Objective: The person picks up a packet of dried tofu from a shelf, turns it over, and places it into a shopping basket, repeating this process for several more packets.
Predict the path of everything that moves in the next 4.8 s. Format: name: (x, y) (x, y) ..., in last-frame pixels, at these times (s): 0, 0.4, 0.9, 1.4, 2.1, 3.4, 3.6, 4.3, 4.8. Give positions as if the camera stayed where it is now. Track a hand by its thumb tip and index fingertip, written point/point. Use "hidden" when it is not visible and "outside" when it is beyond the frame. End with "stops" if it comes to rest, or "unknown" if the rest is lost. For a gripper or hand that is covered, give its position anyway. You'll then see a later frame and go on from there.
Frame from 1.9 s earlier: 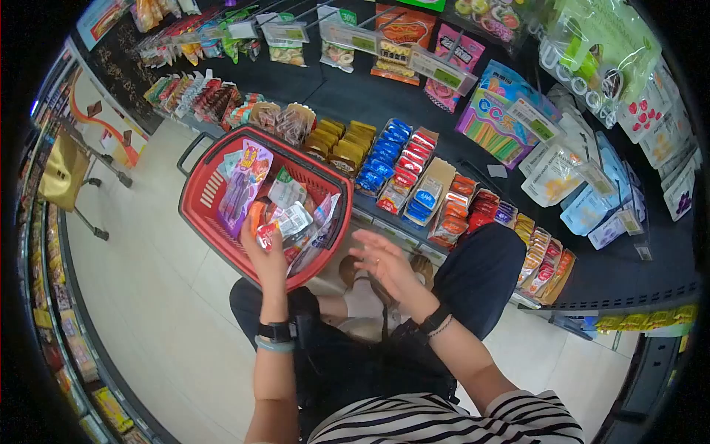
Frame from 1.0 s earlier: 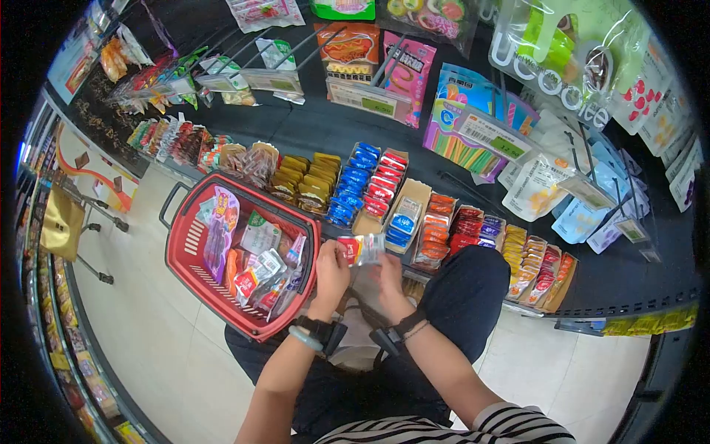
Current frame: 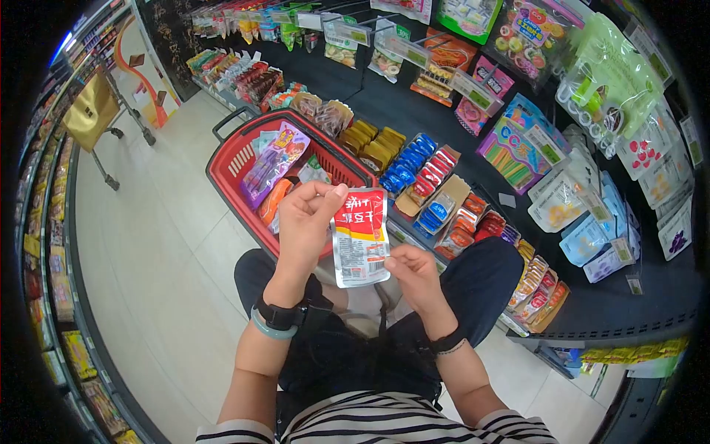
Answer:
red and silver dried tofu packet: (361, 236) (346, 229) (291, 209) (291, 209) (291, 209) hidden hidden hidden hidden
red and silver dried tofu packet: hidden hidden (425, 187) (424, 187) (405, 200) (364, 232) (348, 226) (309, 212) (309, 212)
left hand: (340, 190)/(344, 193) (325, 194)/(326, 193) (360, 196)/(354, 180) (419, 193)/(421, 186) (399, 188)/(402, 182) (331, 199)/(331, 188) (319, 214)/(320, 202) (416, 199)/(414, 188) (409, 196)/(411, 187)
right hand: (388, 261)/(380, 258) (380, 246)/(372, 238) (408, 213)/(409, 205) (420, 207)/(420, 199) (413, 211)/(420, 209) (381, 260)/(377, 248) (377, 243)/(370, 235) (416, 209)/(417, 200) (403, 213)/(402, 206)

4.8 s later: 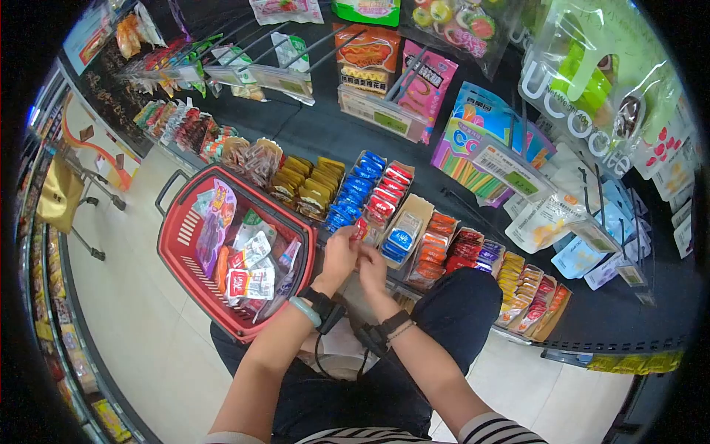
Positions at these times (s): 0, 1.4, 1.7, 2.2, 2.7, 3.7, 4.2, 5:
red and silver dried tofu packet: (361, 232) (264, 290) (248, 276) (250, 268) (250, 268) hidden hidden hidden
red and silver dried tofu packet: hidden hidden hidden (379, 214) (375, 225) (281, 326) (247, 281) (245, 289)
left hand: (355, 240)/(356, 229) (232, 287)/(227, 269) (235, 278)/(217, 261) (379, 231)/(380, 211) (362, 224)/(361, 218) (225, 315)/(217, 289) (221, 282)/(206, 269) (379, 226)/(379, 209)
right hand: (356, 256)/(355, 246) (293, 326)/(293, 300) (313, 295)/(316, 275) (384, 233)/(386, 219) (380, 231)/(385, 223) (295, 370)/(291, 357) (285, 316)/(287, 291) (382, 227)/(382, 218)

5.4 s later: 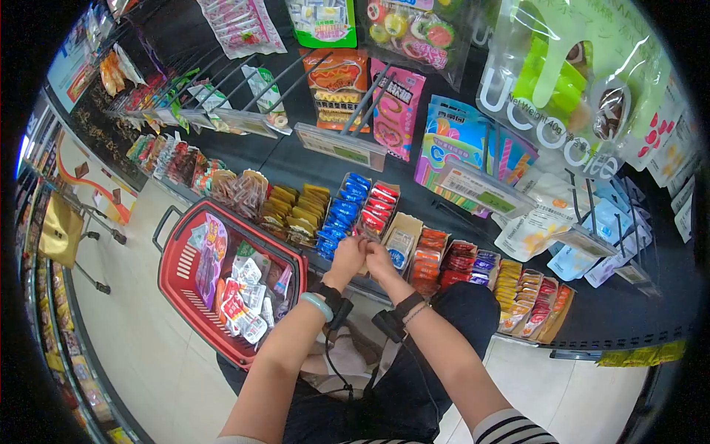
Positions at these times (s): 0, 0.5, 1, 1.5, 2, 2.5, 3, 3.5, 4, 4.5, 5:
red and silver dried tofu packet: (365, 234) (344, 261) (294, 329) (257, 318) (230, 298) (230, 298) (230, 298) (230, 298) hidden hidden hidden
red and silver dried tofu packet: hidden hidden hidden hidden (358, 248) (364, 236) (313, 300) (266, 351) (237, 318) stops
red and silver dried tofu packet: hidden hidden hidden hidden hidden hidden hidden hidden hidden (366, 229) (330, 246)
left hand: (365, 241)/(363, 238) (314, 254)/(315, 251) (226, 334)/(219, 325) (207, 323)/(204, 318) (282, 307)/(268, 290) (348, 292)/(346, 275) (308, 296)/(308, 286) (222, 347)/(242, 341) (228, 328)/(224, 315) (326, 290)/(318, 270) (342, 269)/(328, 245)
right hand: (365, 251)/(359, 248) (354, 258)/(351, 253) (296, 371)/(292, 358) (269, 360)/(266, 338) (345, 284)/(353, 266) (359, 274)/(361, 252) (336, 312)/(345, 297) (303, 378)/(301, 379) (275, 355)/(273, 336) (355, 261)/(365, 244) (333, 267)/(336, 250)

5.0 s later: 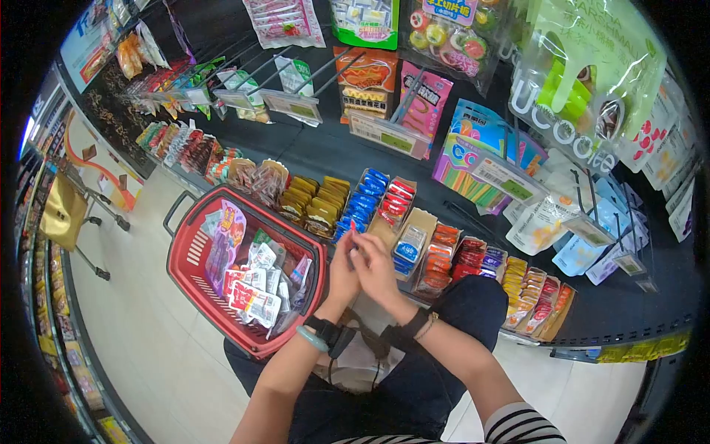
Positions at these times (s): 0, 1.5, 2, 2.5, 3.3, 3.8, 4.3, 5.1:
red and silver dried tofu packet: (354, 233) (251, 309) (253, 313) (253, 313) (253, 313) (253, 313) hidden hidden
red and silver dried tofu packet: hidden hidden (387, 218) (375, 223) (296, 318) (292, 323) (254, 298) (253, 306)
left hand: (364, 256)/(351, 232) (249, 319)/(219, 299) (336, 295)/(323, 273) (371, 268)/(358, 240) (253, 304)/(272, 298) (254, 319)/(265, 310) (248, 301)/(226, 281) (383, 259)/(382, 248)
right hand: (358, 252)/(360, 236) (293, 338)/(291, 312) (372, 250)/(382, 233) (378, 231)/(379, 220) (315, 352)/(316, 348) (306, 348)/(305, 341) (313, 318)/(314, 300) (391, 232)/(390, 228)

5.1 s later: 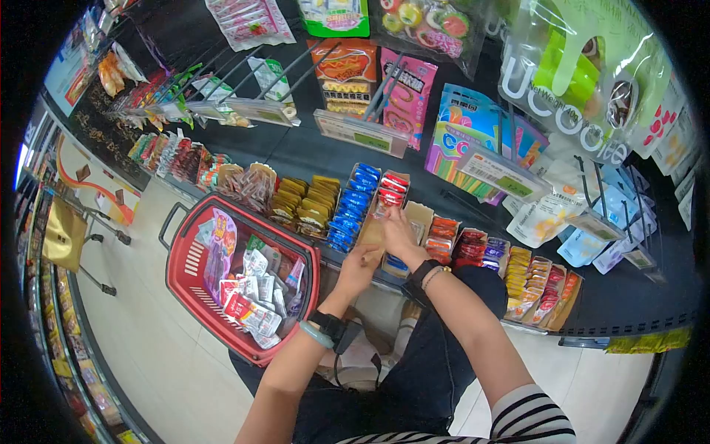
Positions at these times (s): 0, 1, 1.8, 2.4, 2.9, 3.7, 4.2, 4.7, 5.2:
red and silver dried tofu packet: (388, 205) (305, 336) (289, 325) (276, 283) stops
red and silver dried tofu packet: hidden hidden hidden (370, 225) (389, 202) (363, 252) (313, 316) (306, 334) (288, 298)
left hand: (377, 259)/(376, 248) (255, 329)/(277, 330) (277, 341)/(244, 309) (295, 311)/(285, 287) (334, 258)/(320, 235) (368, 256)/(357, 237) (305, 306)/(341, 310) (306, 330)/(336, 338) (279, 321)/(268, 301)
right hand: (386, 228)/(385, 224) (319, 378)/(316, 374) (303, 366)/(302, 341) (345, 282)/(351, 260) (393, 223)/(395, 208) (371, 213)/(374, 225) (319, 280)/(308, 264) (298, 310)/(295, 306) (275, 284)/(280, 281)

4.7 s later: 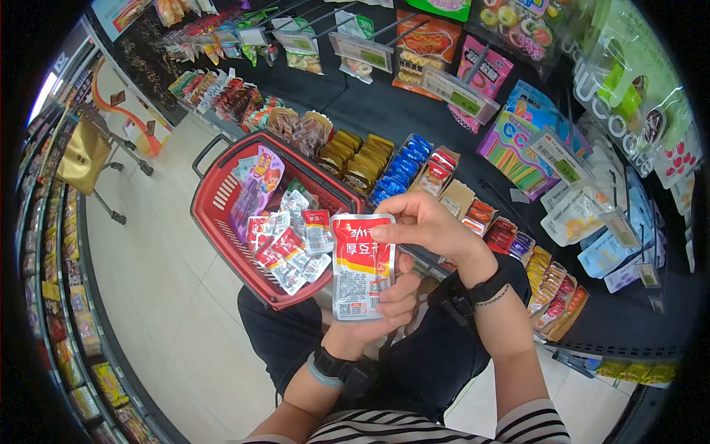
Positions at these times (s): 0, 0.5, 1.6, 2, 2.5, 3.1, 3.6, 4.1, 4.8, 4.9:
red and silver dried tofu packet: (363, 266) (328, 241) (332, 221) (332, 221) (332, 221) (332, 221) (332, 221) (332, 221) (332, 221) hidden
red and silver dried tofu packet: hidden (433, 179) (433, 179) (432, 178) (431, 178) (426, 182) (428, 184) (430, 182) (399, 184) (392, 185)
left hand: (371, 258)/(405, 268) (319, 259)/(310, 239) (430, 232)/(429, 219) (423, 232)/(423, 221) (420, 226)/(417, 215) (424, 191)/(423, 170) (427, 201)/(423, 170) (425, 212)/(422, 189) (387, 180)/(381, 151) (383, 171)/(371, 149)
right hand: (375, 232)/(367, 232) (327, 219)/(330, 219) (438, 197)/(441, 178) (440, 194)/(445, 183) (434, 195)/(438, 187) (437, 193)/(434, 189) (438, 195)/(432, 190) (436, 194)/(442, 180) (416, 164)/(410, 177) (409, 179)/(401, 188)

